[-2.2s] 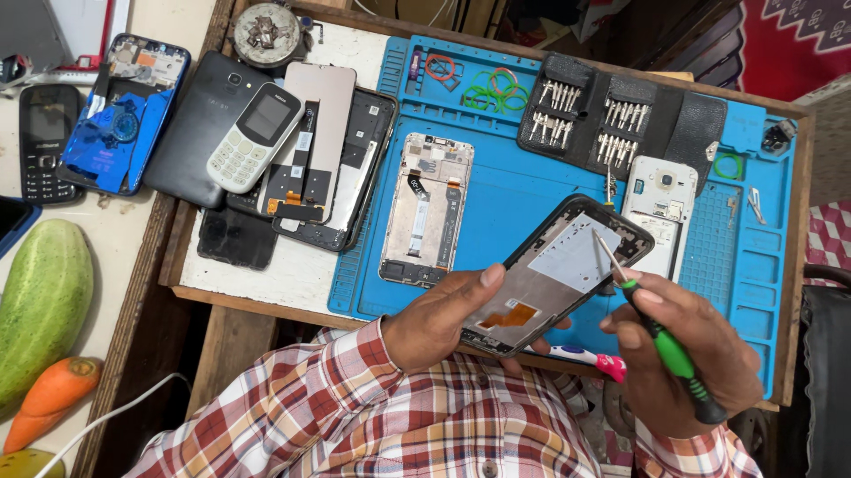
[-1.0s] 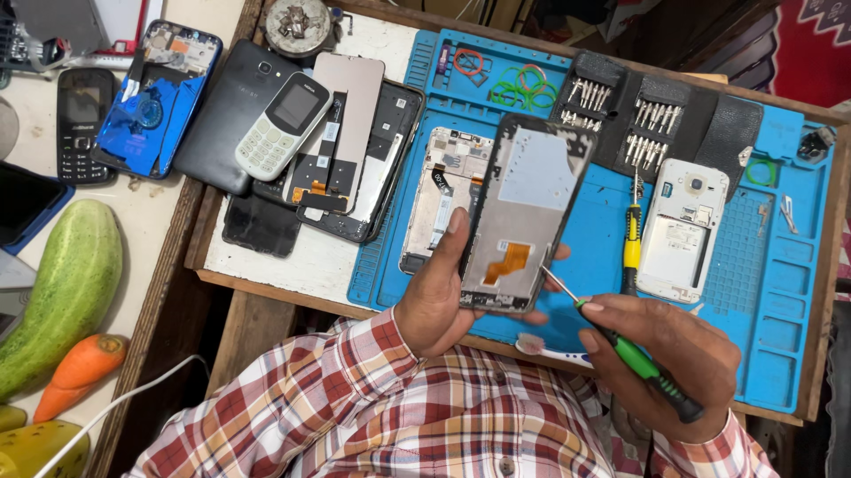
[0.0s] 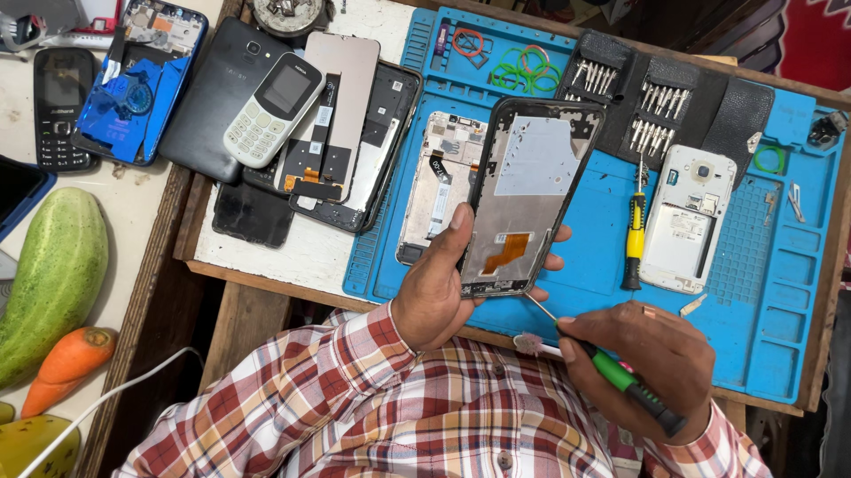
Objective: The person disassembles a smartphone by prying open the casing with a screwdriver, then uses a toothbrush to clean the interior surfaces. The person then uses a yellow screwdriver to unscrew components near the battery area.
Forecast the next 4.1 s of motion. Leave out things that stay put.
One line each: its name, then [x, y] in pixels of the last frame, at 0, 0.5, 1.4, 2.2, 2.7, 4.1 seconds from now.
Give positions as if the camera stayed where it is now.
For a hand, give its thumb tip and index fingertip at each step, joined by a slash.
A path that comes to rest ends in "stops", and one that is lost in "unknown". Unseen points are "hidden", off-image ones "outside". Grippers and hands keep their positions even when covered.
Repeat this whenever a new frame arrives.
black smartphone with open casing: [529, 198] [530, 197] [504, 185] [469, 175] [491, 192] [475, 192]
green and black screwdriver: [606, 366] [624, 349] [637, 345] [478, 200] stops
pink, blue and white toothbrush: [553, 351] [553, 351] [589, 369] [574, 248] [632, 226] [565, 307]
left hand: [461, 207]/[543, 205] [469, 216]/[539, 206] [444, 207]/[520, 193] [405, 191]/[494, 172] [433, 197]/[516, 192] [416, 202]/[500, 186]
right hand: [568, 338]/[569, 325] [590, 345]/[585, 317] [585, 347]/[580, 326] [545, 232]/[561, 137] [624, 241]/[642, 197] [566, 329]/[544, 281]

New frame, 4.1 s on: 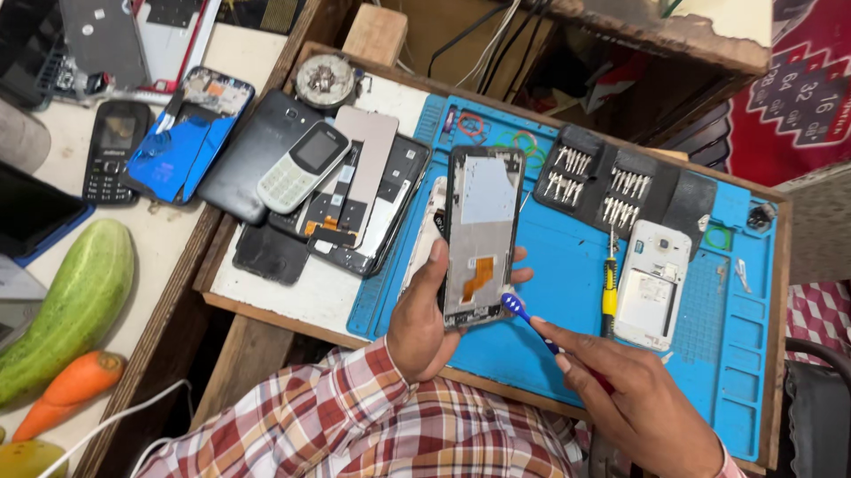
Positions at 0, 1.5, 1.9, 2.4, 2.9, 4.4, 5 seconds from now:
black smartphone with open casing: [483, 236] [547, 303] [537, 299] [541, 305] [519, 271] [524, 267] [519, 263]
pink, blue and white toothbrush: [558, 348] [540, 306] [629, 301] [618, 301] [599, 310] [550, 377] [516, 373]
left hand: [434, 240]/[503, 234] [505, 306]/[555, 318] [493, 286]/[549, 309] [504, 295]/[551, 320] [470, 258]/[534, 281] [465, 264]/[532, 278] [463, 261]/[530, 275]
right hand: [560, 369]/[539, 324] [558, 348]/[557, 314] [614, 319]/[643, 285] [609, 312]/[625, 278] [595, 331]/[594, 287] [567, 405]/[538, 362] [527, 393]/[509, 357]

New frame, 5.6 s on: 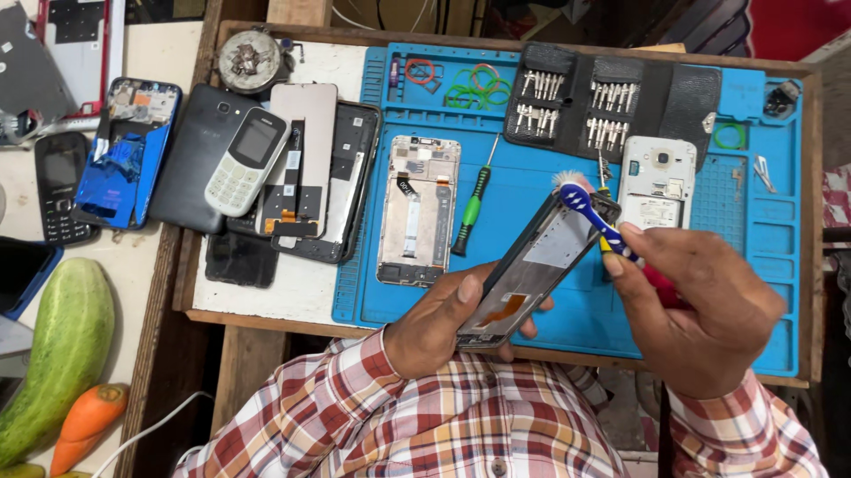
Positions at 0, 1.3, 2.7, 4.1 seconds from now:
black smartphone with open casing: [535, 270] [466, 214] [471, 214] [486, 226]
pink, blue and white toothbrush: [620, 244] [551, 314] [535, 319] [573, 334]
left hand: [468, 277]/[543, 274] [419, 236]/[482, 211] [411, 238]/[498, 227] [417, 251]/[508, 238]
right hand: [609, 253]/[630, 231] [571, 338]/[556, 315] [544, 336]/[532, 315] [591, 352]/[569, 325]

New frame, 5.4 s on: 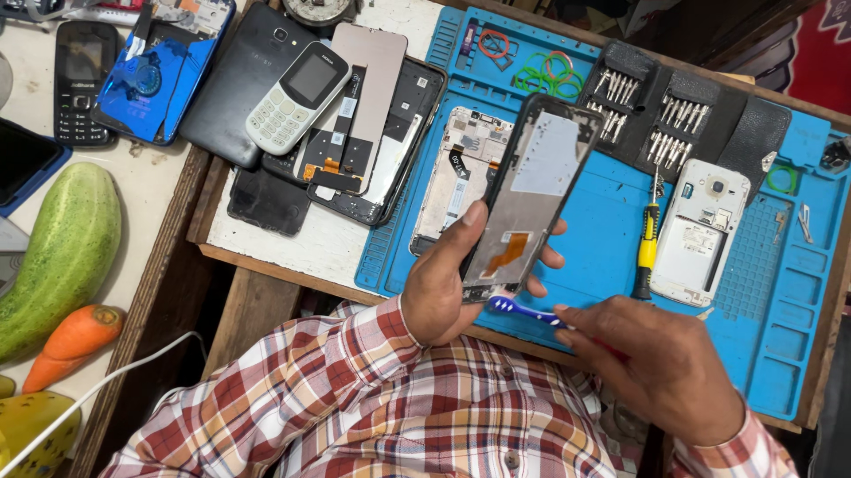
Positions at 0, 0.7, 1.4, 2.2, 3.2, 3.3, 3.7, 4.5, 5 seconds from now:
black smartphone with open casing: [529, 199] [543, 206] [536, 195] [536, 197] [574, 237] [572, 237] [588, 260] [578, 256] [580, 270]
pink, blue and white toothbrush: [558, 321] [579, 320] [622, 299] [608, 291] [648, 256] [638, 251] [618, 308] [619, 316] [651, 270]
left hand: [471, 203]/[544, 201] [487, 221]/[545, 194] [479, 207]/[542, 190] [478, 196]/[552, 204] [509, 216]/[579, 239] [502, 220]/[569, 244] [528, 256]/[576, 279] [514, 235]/[575, 266] [474, 215]/[577, 255]
right hand: [567, 342]/[564, 322] [585, 345]/[580, 319] [622, 317]/[624, 289] [613, 310]/[622, 292] [607, 292]/[605, 269] [588, 304]/[595, 273] [584, 307]/[582, 307] [629, 284]/[613, 328] [647, 277]/[628, 295]

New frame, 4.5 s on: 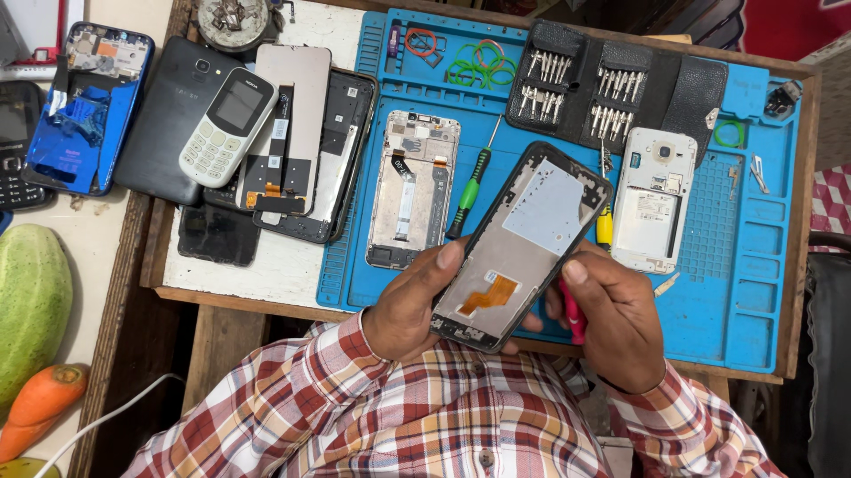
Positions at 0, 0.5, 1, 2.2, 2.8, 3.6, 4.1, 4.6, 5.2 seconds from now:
black smartphone with open casing: [521, 247] [525, 261] [522, 259] [540, 255] [538, 250] [556, 264] [553, 259] [544, 251] [523, 262]
pink, blue and white toothbrush: [572, 300] [597, 250] [597, 250] [606, 238] [594, 245] [571, 174] [582, 288] [584, 282] [565, 262]
left hand: [447, 239]/[522, 257] [402, 226]/[523, 246] [379, 217]/[511, 227] [475, 245]/[525, 247] [508, 299]/[526, 245] [519, 321]/[533, 252] [520, 312]/[534, 244] [519, 310]/[530, 235] [538, 385]/[528, 225]
right hand: [575, 267]/[569, 312] [593, 257]/[579, 277] [595, 260]/[580, 277] [611, 250]/[599, 276] [590, 259]/[580, 276] [558, 278]/[553, 263] [546, 286]/[549, 252] [556, 283]/[547, 256] [547, 322]/[535, 280]

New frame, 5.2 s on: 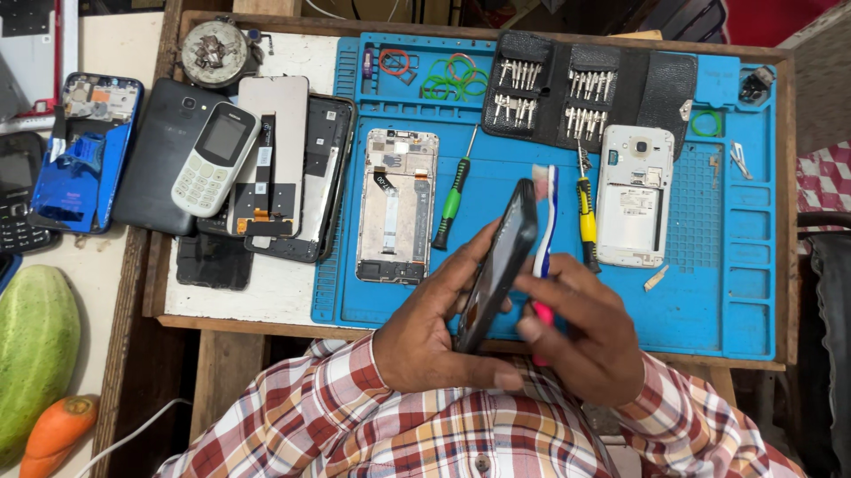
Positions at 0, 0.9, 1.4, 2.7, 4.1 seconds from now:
black smartphone with open casing: [496, 266] [454, 246] [461, 249] [481, 249] [490, 238]
pink, blue and white toothbrush: [543, 263] [567, 233] [560, 234] [699, 167] [671, 172]
left hand: [516, 384]/[500, 229] [397, 231]/[490, 227] [402, 242]/[494, 245] [479, 292]/[439, 179] [487, 330]/[480, 278]
right hand: [529, 322]/[515, 282] [531, 291]/[532, 242] [525, 282]/[526, 243] [714, 223]/[720, 210] [594, 281]/[574, 251]

